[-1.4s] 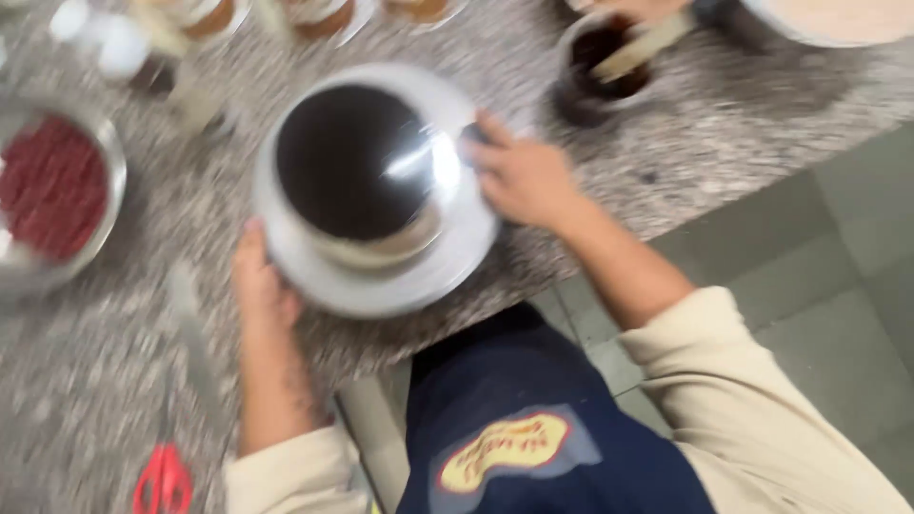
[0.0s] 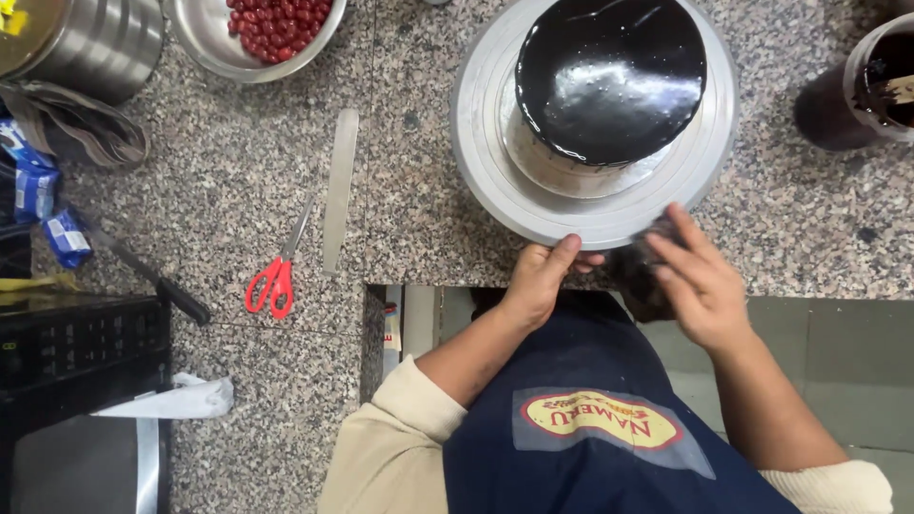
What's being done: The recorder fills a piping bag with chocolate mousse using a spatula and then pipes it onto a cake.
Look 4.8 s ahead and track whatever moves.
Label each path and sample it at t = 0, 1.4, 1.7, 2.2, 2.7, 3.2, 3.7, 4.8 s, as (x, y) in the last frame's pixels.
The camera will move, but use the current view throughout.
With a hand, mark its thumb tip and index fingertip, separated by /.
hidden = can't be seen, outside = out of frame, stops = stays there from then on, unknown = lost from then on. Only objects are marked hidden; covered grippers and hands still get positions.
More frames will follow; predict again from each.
silver cake turntable: (594, 114) (592, 119) (592, 119) (590, 122) (590, 122) (594, 120) (597, 119) (574, 119)
chocolate glazed cake: (607, 86) (604, 90) (602, 90) (600, 91) (601, 93) (607, 96) (609, 92) (571, 107)
small dark cloth: (643, 271) (684, 234) (682, 232) (682, 232) (679, 232) (676, 233) (680, 236) (761, 223)
left hand: (572, 237)/(593, 243) (569, 245)/(580, 245) (517, 228)/(531, 219) (553, 245)/(565, 241) (566, 248)/(579, 242) (568, 248)/(585, 241) (569, 250)/(582, 237) (693, 357)/(696, 339)
right hand: (667, 262)/(660, 234) (672, 239)/(682, 213) (673, 239)/(682, 213) (673, 239)/(681, 213) (673, 239)/(681, 214) (674, 240)/(682, 214) (673, 241)/(685, 214) (767, 224)/(751, 203)

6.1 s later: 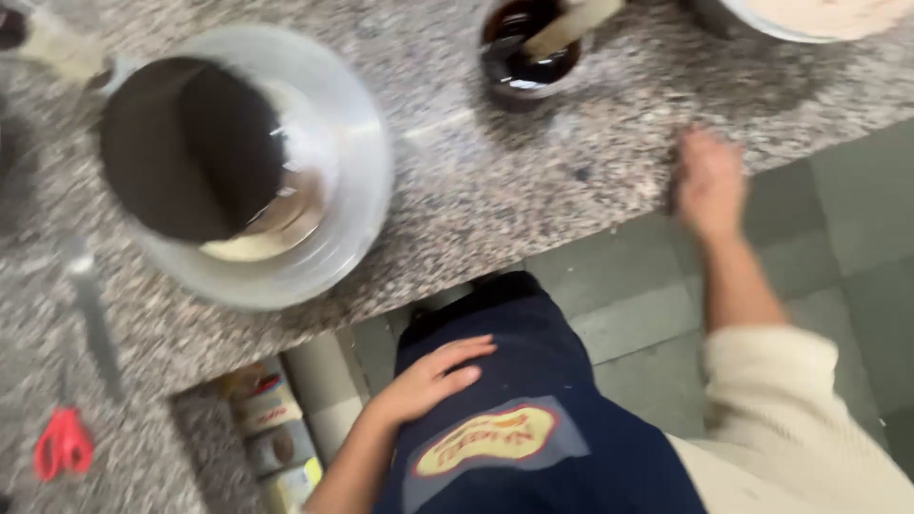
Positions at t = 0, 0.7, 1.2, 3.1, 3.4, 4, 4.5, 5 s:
silver cake turntable: (257, 168) (257, 168) (257, 168) (257, 168) (257, 168) (257, 168) (278, 167) (222, 215)
chocolate glazed cake: (203, 154) (203, 154) (203, 154) (203, 154) (203, 154) (203, 154) (210, 151) (142, 221)
small dark cloth: (680, 178) (533, 232) (324, 306) (109, 312) (113, 316) (455, 226) (400, 114) (347, 78)
red-handled scissors: (63, 433) (63, 433) (63, 433) hidden outside outside stops
flat metal spatula blade: (94, 326) (94, 326) (94, 326) hidden outside outside outside outside
left hand: (473, 374)/(488, 351) (440, 372)/(428, 345) (141, 412)/(91, 405) unknown
right hand: (682, 169)/(675, 149) (529, 237)/(513, 221) (317, 329)/(298, 316) (110, 340)/(104, 341) (114, 341)/(108, 343) (446, 237)/(439, 228) (397, 114)/(390, 94) (349, 83)/(342, 79)

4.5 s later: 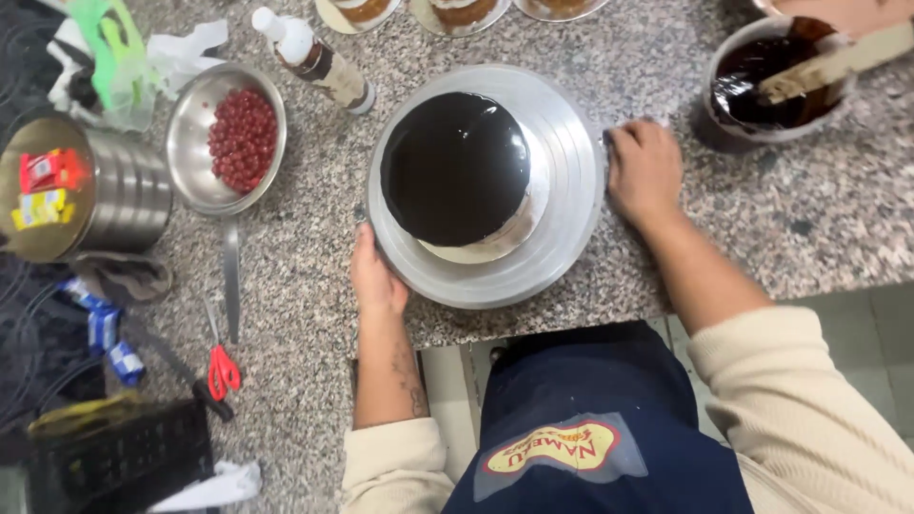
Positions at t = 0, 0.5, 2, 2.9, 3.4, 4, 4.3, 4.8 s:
silver cake turntable: (487, 188) (436, 226) (468, 190) (468, 190) (468, 190) hidden hidden hidden
chocolate glazed cake: (456, 173) (395, 225) (460, 184) (460, 184) (460, 184) hidden hidden hidden
small dark cloth: (614, 150) (565, 114) (595, 213) hidden hidden hidden hidden hidden
plastic tub of chocolate glaze: (774, 83) (774, 83) (702, 344) (281, 399) (174, 330) hidden hidden hidden
black-handled glaze spatula: (840, 63) hidden (718, 334) (317, 405) (188, 303) hidden hidden hidden
left hand: (362, 229)/(380, 217) (316, 270)/(334, 257) (391, 379)/(359, 358) outside outside outside outside outside
right hand: (614, 150)/(613, 131) (569, 119)/(564, 115) (775, 352)/(744, 314) (303, 421)/(320, 416) (185, 334)/(200, 332) (139, 430)/(142, 422) outside outside

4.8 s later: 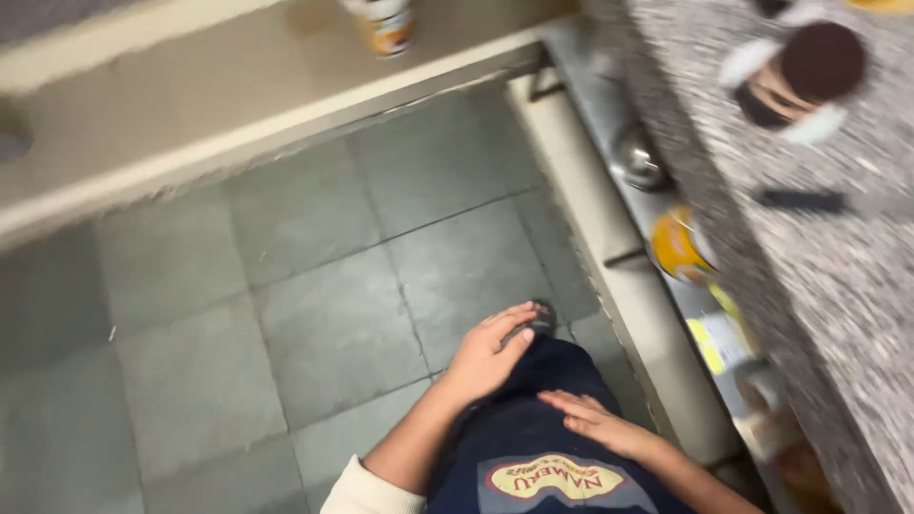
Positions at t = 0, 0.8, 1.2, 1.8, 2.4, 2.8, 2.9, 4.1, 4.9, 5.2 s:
clear plastic piping bag: hidden hidden outside outside outside outside outside (148, 386) (692, 490) (895, 486)
left hand: (529, 334)/(533, 315) (47, 239)/(73, 214) outside outside outside outside outside (279, 375)/(288, 363) (631, 453)/(627, 457) (705, 433)/(685, 413)
right hand: (567, 426)/(541, 401) (55, 265)/(39, 321) outside outside outside outside outside (303, 360)/(317, 361) (569, 472)/(575, 458) outside/(725, 494)

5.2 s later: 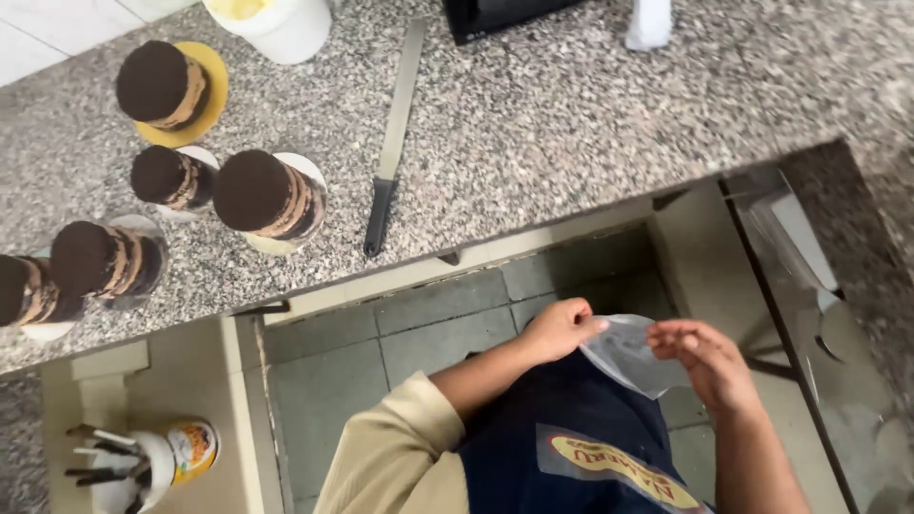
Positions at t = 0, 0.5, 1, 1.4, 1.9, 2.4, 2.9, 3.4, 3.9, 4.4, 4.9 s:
flat metal spatula blade: hidden hidden hidden hidden outside outside outside (883, 107) hidden hidden hidden
clear plastic piping bag: (631, 354) (613, 236) (618, 266) (562, 257) hidden hidden hidden hidden (550, 275) outside outside
left hand: (605, 324)/(585, 329) (530, 296)/(523, 299) (528, 289)/(520, 296) (505, 309)/(496, 309) unknown
right hand: (689, 342)/(664, 329) (726, 98)/(723, 89) (724, 160)/(722, 144) (800, 100)/(795, 91) outside outside (779, 86)/(827, 32) (781, 165)/(775, 145) (720, 366)/(729, 365) outside outside

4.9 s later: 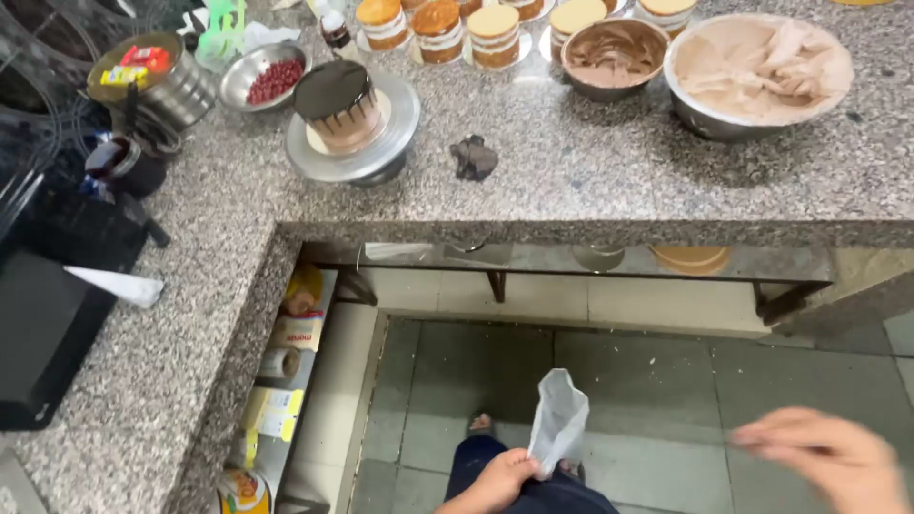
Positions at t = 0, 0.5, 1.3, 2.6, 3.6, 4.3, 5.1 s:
flat metal spatula blade: hidden (671, 94) (637, 70) (644, 150) (652, 153) (698, 223) (677, 331)
clear plastic piping bag: (557, 421) (532, 302) (554, 259) (620, 244) (640, 247) (616, 244) (594, 236)
steel bowl of chocolate mousse: (614, 59) (614, 59) (614, 59) (618, 147) (630, 140) (606, 140) hidden
left hand: (536, 461)/(544, 466) (521, 330)/(515, 336) (523, 250)/(522, 250) (608, 215)/(620, 208) (625, 215)/(636, 207) (593, 235)/(591, 230) (574, 227)/(569, 225)
right hand: (776, 452)/(765, 438) (695, 156)/(696, 151) (661, 85)/(651, 77) (697, 143)/(691, 145) (697, 156)/(693, 151) (735, 239)/(724, 236) (714, 336)/(702, 341)

